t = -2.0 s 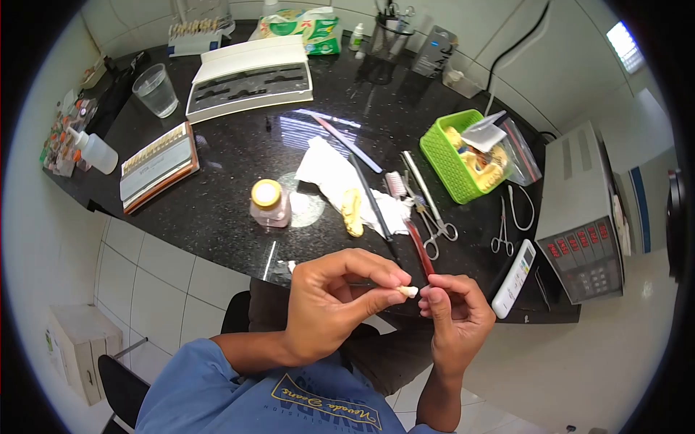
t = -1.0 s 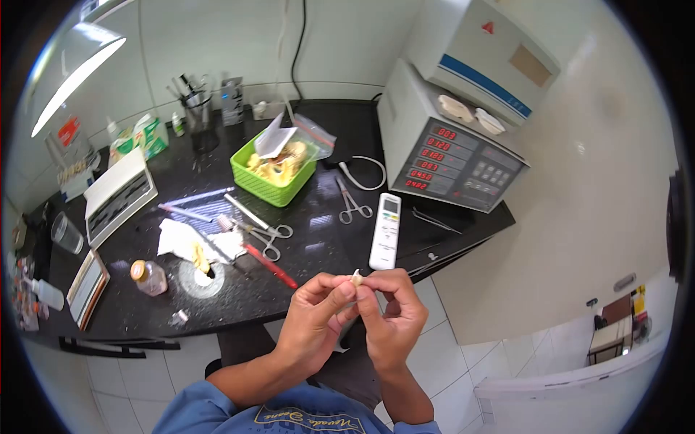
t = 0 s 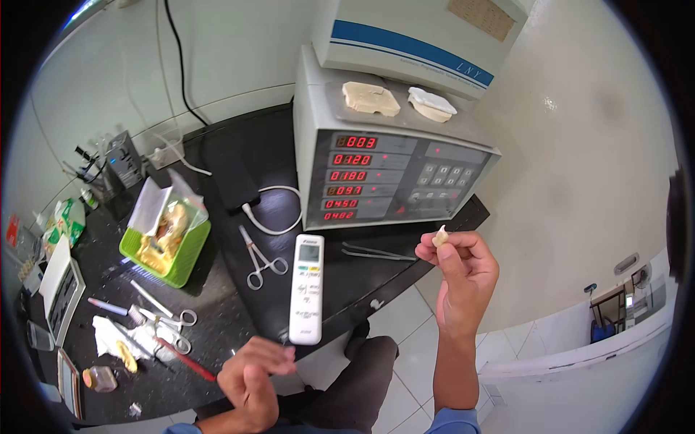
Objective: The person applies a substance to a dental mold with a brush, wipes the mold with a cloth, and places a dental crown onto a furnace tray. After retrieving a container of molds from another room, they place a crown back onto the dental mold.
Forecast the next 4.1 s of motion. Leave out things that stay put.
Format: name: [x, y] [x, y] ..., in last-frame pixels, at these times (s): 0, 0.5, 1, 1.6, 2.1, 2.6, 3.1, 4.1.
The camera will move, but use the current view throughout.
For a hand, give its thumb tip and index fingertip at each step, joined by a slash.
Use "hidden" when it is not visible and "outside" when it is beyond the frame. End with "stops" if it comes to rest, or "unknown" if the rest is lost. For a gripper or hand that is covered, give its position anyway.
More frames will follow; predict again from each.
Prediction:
small ivory dental crown with white tip: [440, 237] [440, 111] [432, 59] [496, 104] [496, 112] [491, 105] [446, 95] [429, 92]
white rectangular firing pad: [432, 101] [432, 101] [432, 101] [432, 101] [433, 102] [434, 90] [377, 57] [350, 57]
left hand: [256, 369]/[282, 371] [271, 370]/[270, 363] [271, 364]/[269, 357] [451, 114]/[450, 80] [437, 109]/[435, 85] [435, 94]/[438, 68] [377, 69]/[383, 23] [343, 73]/[350, 21]
right hand: [440, 246]/[439, 238] [451, 128]/[452, 122] [453, 74]/[453, 71] [497, 114]/[499, 110] [496, 122]/[500, 118] [491, 115]/[495, 110] [454, 101]/[454, 102] [438, 97]/[437, 96]

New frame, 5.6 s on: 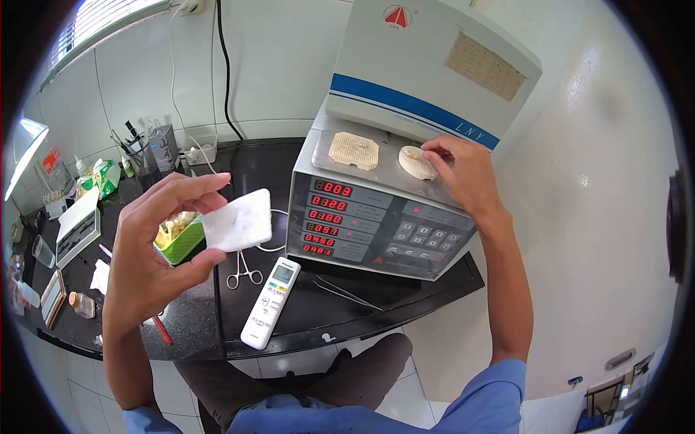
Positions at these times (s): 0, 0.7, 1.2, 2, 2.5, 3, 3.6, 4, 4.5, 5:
white rectangular firing pad: [238, 221] [225, 217] [209, 217] [229, 255] [356, 142] [357, 142] [357, 142] hidden hidden hidden
left hand: [220, 259]/[223, 178] [207, 251]/[211, 178] [196, 249]/[192, 181] [213, 271]/[217, 220] [348, 134]/[362, 97] [397, 346]/[385, 347] [387, 379]/[366, 375] [448, 385]/[439, 380] [538, 432]/[536, 432] [574, 377]/[572, 382]
right hand: [431, 155]/[430, 149] [427, 156]/[428, 153] [434, 157]/[433, 151] [385, 282]/[390, 265] [486, 264]/[484, 256] [498, 377]/[494, 371] [522, 413]/[523, 406] outside outside [615, 359]/[611, 357]

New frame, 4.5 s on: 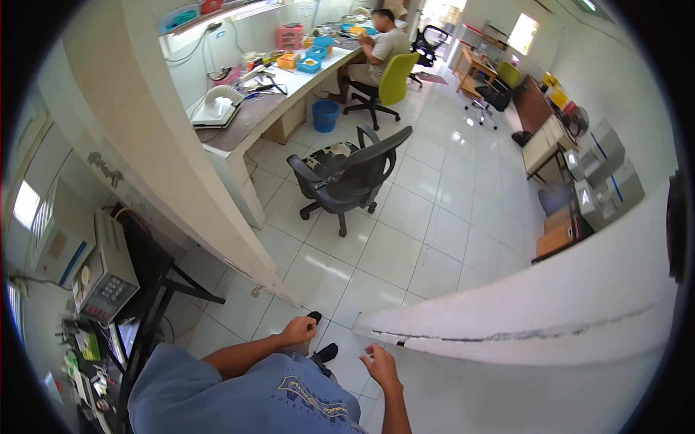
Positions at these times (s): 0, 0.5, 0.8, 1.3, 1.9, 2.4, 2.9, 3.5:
black office chair with peeling seat: [345, 174] [345, 174] [345, 174] [347, 165] [345, 165] [330, 154] [315, 141] [314, 136]
left hand: [313, 329]/[311, 329] [311, 259]/[318, 262] [302, 257]/[305, 253] [331, 196]/[329, 199] [346, 163]/[342, 176] [339, 145]/[333, 159] [324, 131]/[322, 145] [312, 126]/[313, 137]
right hand: [361, 356]/[367, 350] [350, 215]/[342, 215] [373, 156]/[364, 163] [400, 126]/[407, 119] [399, 122]/[398, 123] [390, 105]/[387, 109] [375, 91]/[373, 95] [326, 72]/[328, 74]

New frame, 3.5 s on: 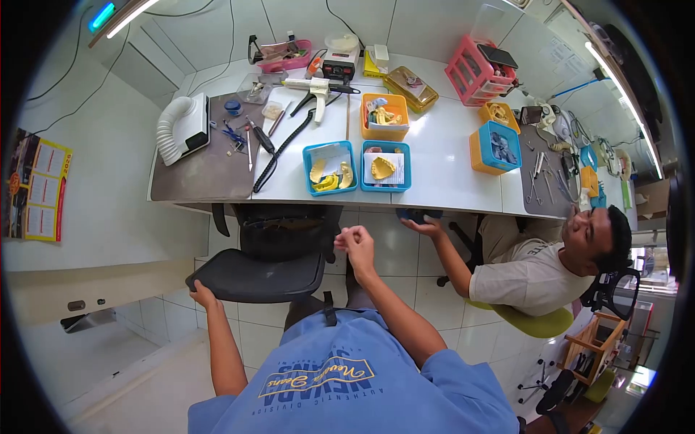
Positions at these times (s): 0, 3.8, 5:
black office chair with peeling seat: [271, 250] [198, 296] hidden
blue plastic basket of dental molds: [329, 168] [224, 293] [106, 329]
right hand: [339, 231]/[341, 235] [226, 332]/[227, 312] [101, 329]/[102, 323]

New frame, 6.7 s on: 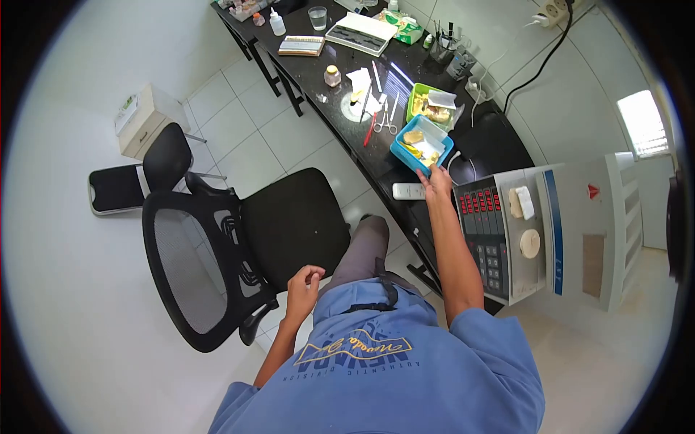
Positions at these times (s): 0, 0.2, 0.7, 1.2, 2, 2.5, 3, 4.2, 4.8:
blue plastic basket of dental molds: [421, 145] [422, 136] [422, 121] stops
small tan dental crown: hidden hidden hidden hidden [428, 108] [362, 103] [289, 102] [299, 82] hidden
left hand: [317, 273]/[322, 272] [331, 227]/[335, 226] [340, 172]/[343, 173] [342, 185]/[346, 179] [310, 153]/[316, 152] [291, 143]/[298, 143] [287, 102]/[294, 100] [296, 83]/[302, 80] [308, 64]/[308, 63]
right hand: [428, 163]/[433, 161] [430, 153]/[436, 151] [437, 138]/[442, 143] [434, 129]/[436, 123] [428, 111]/[430, 110] [360, 103]/[364, 102] [287, 106]/[288, 100] [299, 85]/[303, 78] [463, 114]/[466, 117]

